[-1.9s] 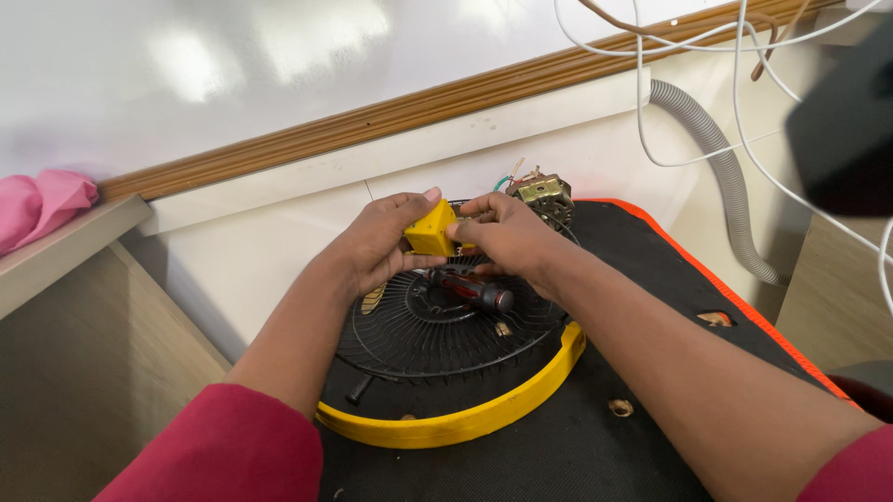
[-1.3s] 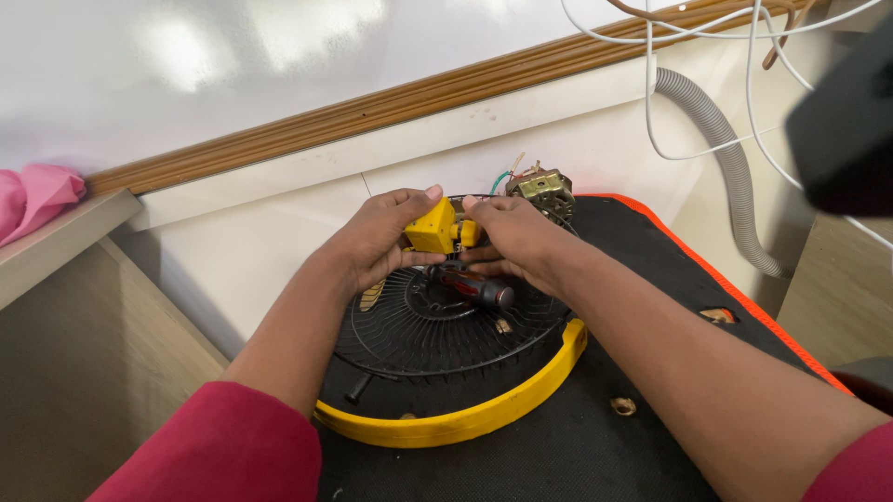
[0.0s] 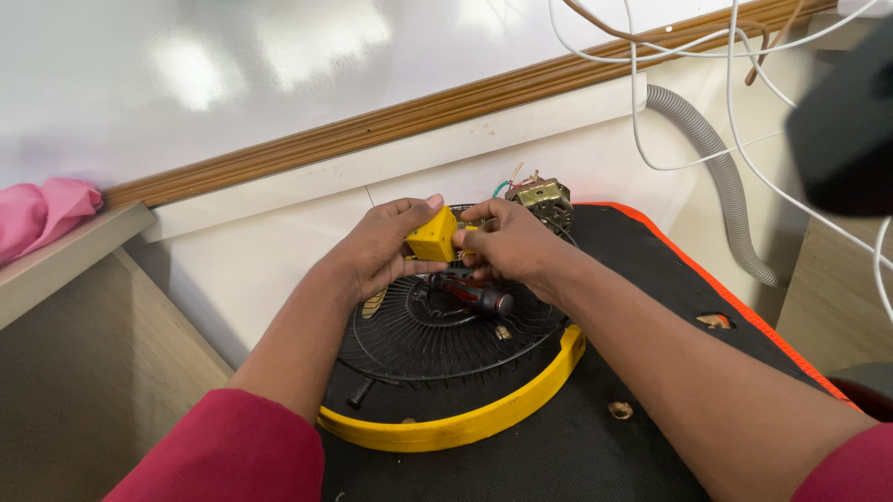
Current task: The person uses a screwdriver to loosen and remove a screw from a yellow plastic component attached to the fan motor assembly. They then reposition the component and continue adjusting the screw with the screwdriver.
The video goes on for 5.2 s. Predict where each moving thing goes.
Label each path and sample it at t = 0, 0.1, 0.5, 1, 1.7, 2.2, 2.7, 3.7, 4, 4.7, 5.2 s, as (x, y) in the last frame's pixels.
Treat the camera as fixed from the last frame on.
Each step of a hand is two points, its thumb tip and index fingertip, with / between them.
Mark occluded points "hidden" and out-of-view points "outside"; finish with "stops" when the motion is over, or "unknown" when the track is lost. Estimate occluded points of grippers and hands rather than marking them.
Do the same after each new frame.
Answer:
yellow plastic block with holes: (433, 236) (433, 237) (435, 237) (433, 237) (434, 236) (424, 234) (380, 226) (376, 233) (364, 236) (358, 228) (365, 233)
small yellow plastic knob: (470, 236) (470, 237) (469, 244) (468, 245) (474, 238) (496, 223) (493, 238) (486, 265) (486, 265) hidden hidden
black screw knob: hidden hidden hidden hidden hidden (456, 244) (456, 244) (450, 206) (432, 204) (406, 208) (404, 223)
left hand: (435, 197)/(444, 217) (436, 198)/(445, 216) (435, 197)/(445, 219) (436, 197)/(444, 218) (433, 196)/(448, 220) (419, 197)/(434, 220) (363, 196)/(378, 208) (360, 207)/(387, 217) (357, 215)/(384, 222) (342, 197)/(375, 209) (355, 202)/(379, 213)
right hand: (457, 233)/(465, 221) (451, 244)/(464, 221) (459, 224)/(459, 238) (458, 229)/(460, 234) (464, 247)/(461, 230) (481, 229)/(475, 228) (467, 253)/(476, 260) (451, 218)/(456, 202) (433, 220)/(436, 193) (407, 223)/(402, 192) (404, 237)/(400, 208)

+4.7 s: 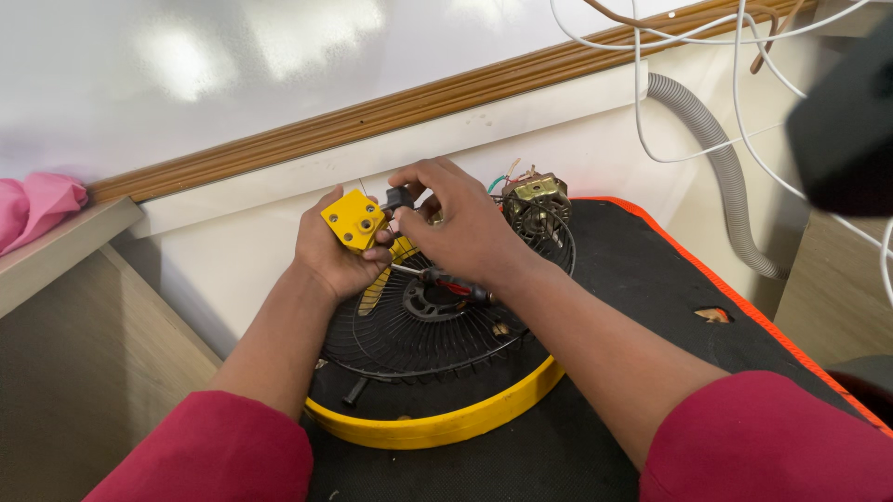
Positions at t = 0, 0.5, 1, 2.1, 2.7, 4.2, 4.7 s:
yellow plastic block with holes: (354, 220) (362, 225) (377, 232) (390, 237) stops
black screw knob: (399, 199) (398, 214) (408, 229) (419, 237) stops
left hand: (338, 188)/(371, 201) (351, 193)/(376, 205) (374, 194)/(397, 209) (396, 196)/(408, 215) stops
right hand: (402, 215)/(397, 183) (399, 229)/(395, 199) (402, 240)/(417, 225) (416, 227)/(448, 256) (407, 256)/(424, 214) (412, 254)/(419, 230) (405, 258)/(422, 224)

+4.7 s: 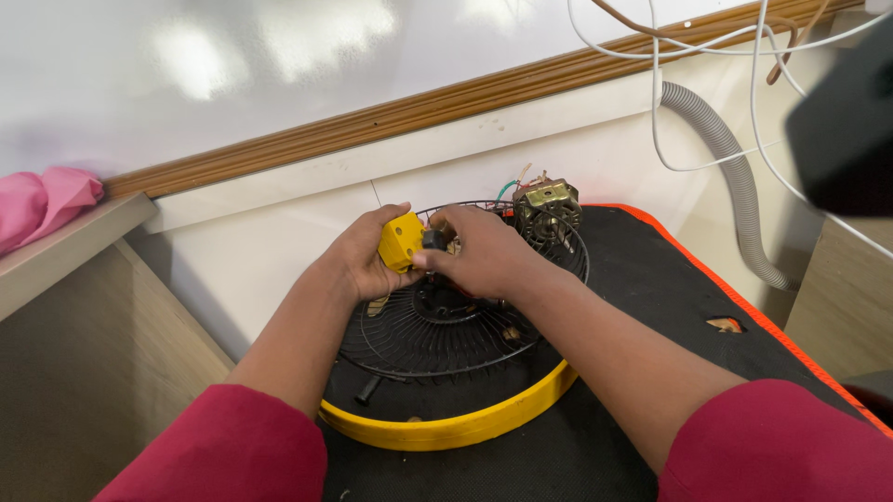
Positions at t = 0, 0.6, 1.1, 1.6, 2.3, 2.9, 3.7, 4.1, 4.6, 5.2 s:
right hand: (418, 260)/(435, 227) (424, 261)/(423, 228) (427, 264)/(428, 230) (426, 269)/(431, 241) (423, 250)/(452, 255) (416, 260)/(432, 229) (422, 250)/(438, 243) (423, 262)/(443, 245) (422, 259)/(442, 246) (423, 264)/(432, 236)

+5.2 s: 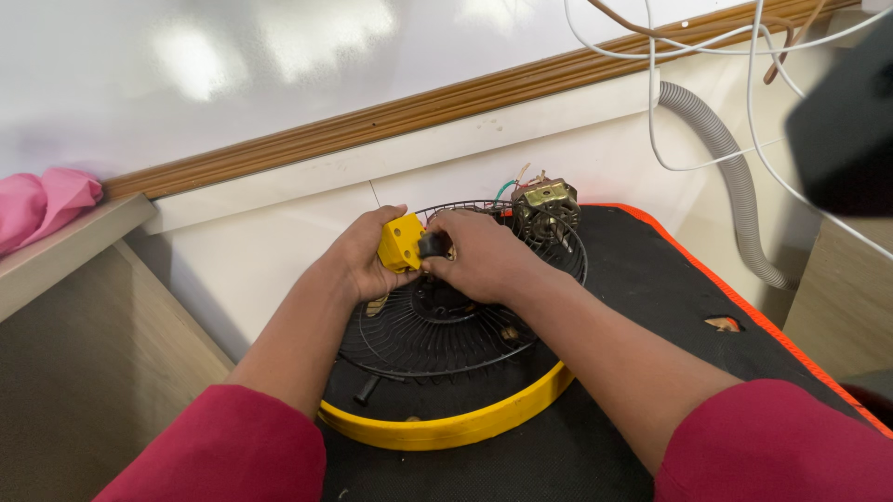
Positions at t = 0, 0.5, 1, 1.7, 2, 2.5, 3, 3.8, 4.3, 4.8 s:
right hand: (421, 265)/(430, 236) (423, 264)/(441, 253) (418, 256)/(439, 237) (418, 256)/(437, 238) (424, 257)/(443, 256) (417, 268)/(424, 228) (424, 263)/(430, 240) (424, 260)/(441, 247) (418, 253)/(438, 229) (418, 259)/(424, 232)

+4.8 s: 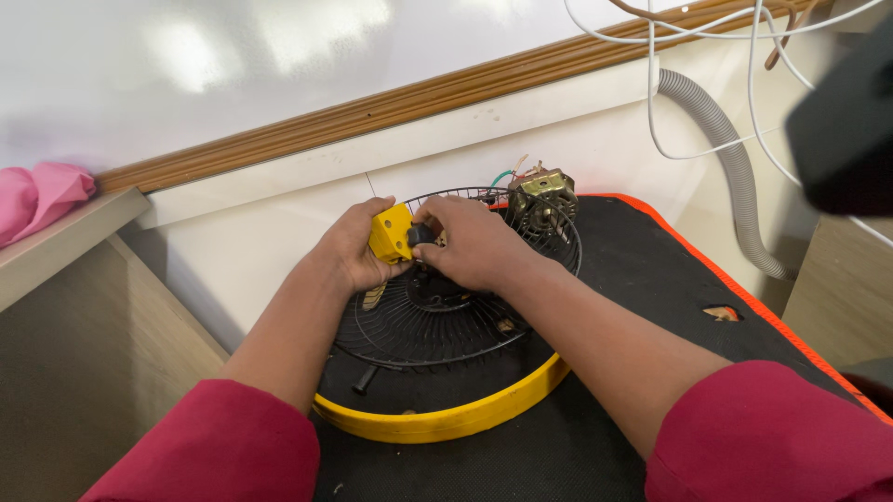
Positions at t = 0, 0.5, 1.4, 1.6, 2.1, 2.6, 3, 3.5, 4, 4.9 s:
right hand: (413, 251)/(419, 225) (416, 240)/(440, 246) (405, 256)/(419, 207) (416, 244)/(436, 246) (419, 251)/(434, 244) (414, 256)/(413, 217) (416, 254)/(420, 227) (417, 248)/(421, 217) (422, 234)/(434, 223) (419, 247)/(427, 203)

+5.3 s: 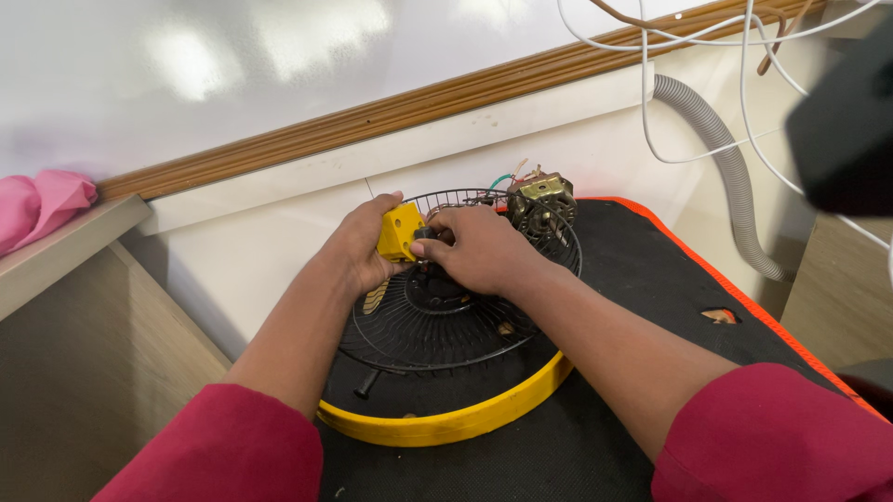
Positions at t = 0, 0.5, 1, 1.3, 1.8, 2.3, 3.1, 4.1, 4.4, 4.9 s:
yellow plastic block with holes: (400, 231) (400, 229) (400, 234) (404, 231) (390, 241) (423, 213) (397, 238) (396, 238) (405, 232) (395, 242)
black screw knob: (431, 234) (431, 235) (428, 235) (431, 234) (413, 238) (448, 221) (424, 236) (422, 235) (429, 229) (415, 236)
left hand: (394, 194)/(415, 208) (395, 192)/(412, 205) (397, 198)/(414, 212) (404, 188)/(416, 197) (393, 207)/(410, 214) (405, 165)/(428, 174) (395, 201)/(408, 206) (389, 202)/(403, 204) (382, 191)/(398, 195) (405, 208)/(426, 225)
right hand: (416, 247)/(425, 238) (421, 220)/(441, 230) (417, 246)/(420, 233) (420, 241)/(423, 232) (402, 240)/(428, 234) (458, 191)/(461, 211) (417, 215)/(428, 233) (415, 243)/(421, 230) (421, 233)/(433, 223) (394, 238)/(434, 239)

